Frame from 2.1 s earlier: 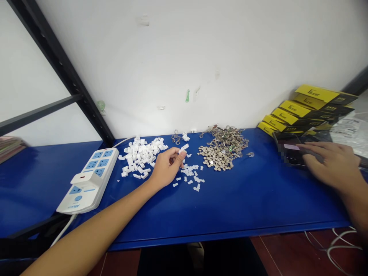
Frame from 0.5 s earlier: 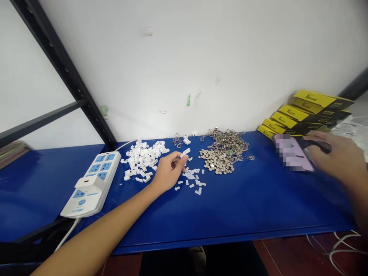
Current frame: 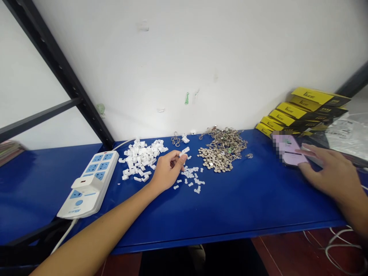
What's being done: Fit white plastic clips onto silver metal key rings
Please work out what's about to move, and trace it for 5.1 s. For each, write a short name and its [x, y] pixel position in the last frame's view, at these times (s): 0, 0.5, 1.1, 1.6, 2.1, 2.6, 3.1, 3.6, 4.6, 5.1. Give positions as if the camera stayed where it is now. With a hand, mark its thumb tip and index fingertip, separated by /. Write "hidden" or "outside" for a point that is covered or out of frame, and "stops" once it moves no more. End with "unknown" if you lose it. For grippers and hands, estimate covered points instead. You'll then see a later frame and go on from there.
white plastic clip: [185, 151] [185, 151] [185, 151] [179, 147] [179, 146] [178, 145] [178, 147] [178, 145] [177, 145] [176, 143]
left hand: [187, 156]/[187, 162] [187, 155]/[187, 161] [187, 155]/[187, 160] [182, 150]/[183, 148] [181, 148]/[184, 151] [179, 147]/[180, 149] [179, 147]/[182, 151] [177, 145]/[182, 149] [178, 148]/[181, 149] [176, 146]/[180, 147]
right hand: [300, 158]/[301, 145] [294, 159]/[296, 146] [298, 157]/[300, 143] [211, 150]/[206, 149] [195, 166]/[195, 165] [210, 143]/[210, 145] [201, 151]/[204, 150] [201, 151]/[204, 153] [205, 151]/[205, 153] [206, 145]/[206, 148]

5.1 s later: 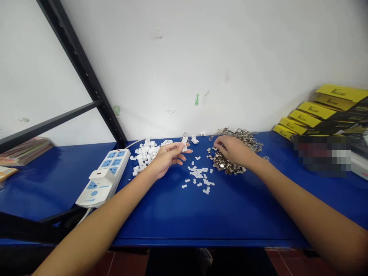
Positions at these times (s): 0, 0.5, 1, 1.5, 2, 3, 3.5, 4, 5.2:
white plastic clip: [185, 141] [166, 127] [171, 133] [181, 139] [184, 143] [185, 145] [181, 142] [174, 136] [192, 146]
left hand: [185, 144]/[189, 145] [168, 128]/[171, 131] [172, 132]/[175, 136] [183, 141]/[184, 143] [186, 145]/[188, 148] [186, 147]/[186, 150] [183, 141]/[183, 145] [177, 136]/[177, 139] [193, 150]/[191, 149]
right hand: [216, 145]/[215, 149] [213, 154]/[212, 156] [182, 147]/[184, 149] [230, 147]/[234, 149] [226, 147]/[230, 150] [209, 152]/[208, 155] [241, 130]/[240, 132] [235, 141]/[237, 141] [192, 149]/[192, 149]

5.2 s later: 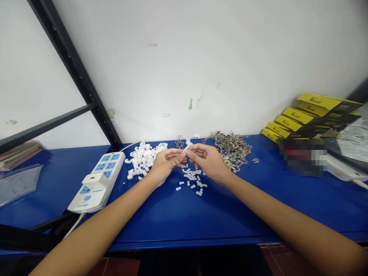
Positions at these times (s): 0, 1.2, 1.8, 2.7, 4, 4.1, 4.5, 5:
left hand: [187, 154]/[185, 152] [186, 154]/[184, 152] [186, 155]/[184, 153] [188, 159]/[187, 155] [187, 157]/[189, 157] [188, 157]/[190, 158] [188, 158]/[189, 162] [188, 158]/[190, 161]
right hand: [186, 152]/[186, 152] [186, 155]/[187, 152] [186, 156]/[188, 154] [188, 158]/[190, 155] [205, 155]/[207, 157] [204, 158]/[205, 159] [200, 157]/[202, 159] [199, 157]/[201, 159]

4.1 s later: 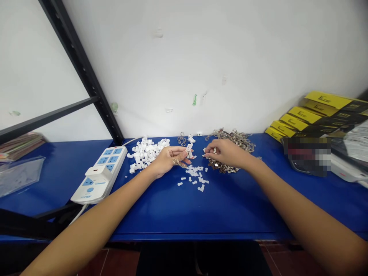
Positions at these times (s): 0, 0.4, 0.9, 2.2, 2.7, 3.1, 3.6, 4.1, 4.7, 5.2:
silver button cell battery: hidden hidden [200, 154] [192, 154] [189, 156] [188, 156] hidden hidden hidden hidden
right hand: [206, 154]/[207, 156] [202, 154]/[204, 156] [201, 154]/[203, 156] [193, 154]/[192, 152] [191, 155]/[190, 154] [193, 156]/[188, 158] [208, 165]/[210, 164] [196, 153]/[197, 155] [194, 155]/[195, 152] [192, 155]/[191, 155]

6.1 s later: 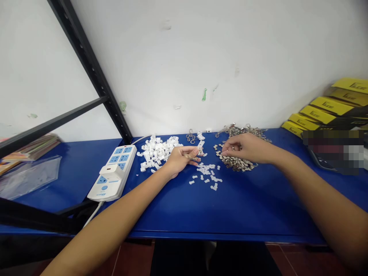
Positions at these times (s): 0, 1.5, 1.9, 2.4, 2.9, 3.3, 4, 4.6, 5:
silver metal key ring: [189, 156] [190, 159] [190, 158] [189, 158] [186, 153] [191, 161] [196, 158] [199, 161] [199, 160]
silver button cell battery: hidden [217, 156] [205, 149] [201, 152] hidden hidden hidden hidden hidden
right hand: [220, 153]/[222, 154] [217, 157]/[222, 158] [207, 147]/[209, 149] [204, 150]/[204, 153] [203, 157]/[195, 151] [205, 155]/[199, 139] [206, 152]/[201, 151] stops

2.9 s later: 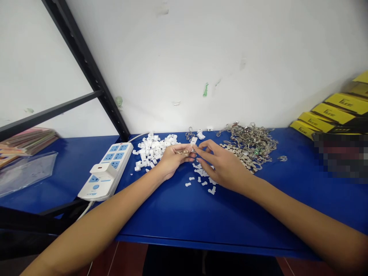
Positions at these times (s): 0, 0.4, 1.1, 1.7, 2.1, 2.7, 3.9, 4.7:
white plastic clip: [193, 143] [198, 146] [197, 152] [197, 151] [197, 151] [196, 151] [198, 151] [193, 143]
silver metal key ring: [183, 153] [188, 161] [194, 159] [197, 162] [196, 162] [197, 162] [200, 161] [194, 157]
left hand: [196, 147]/[197, 148] [199, 150]/[200, 151] [200, 154]/[202, 151] [201, 153]/[203, 151] [201, 152]/[203, 151] [201, 153]/[204, 151] [201, 152]/[204, 150] [196, 146]/[195, 140]
right hand: [202, 159]/[193, 151] [203, 156]/[198, 138] [204, 153]/[199, 152] [205, 152]/[201, 151] [205, 152]/[201, 153] [204, 154]/[200, 151] [205, 153]/[200, 151] [216, 141]/[212, 142]

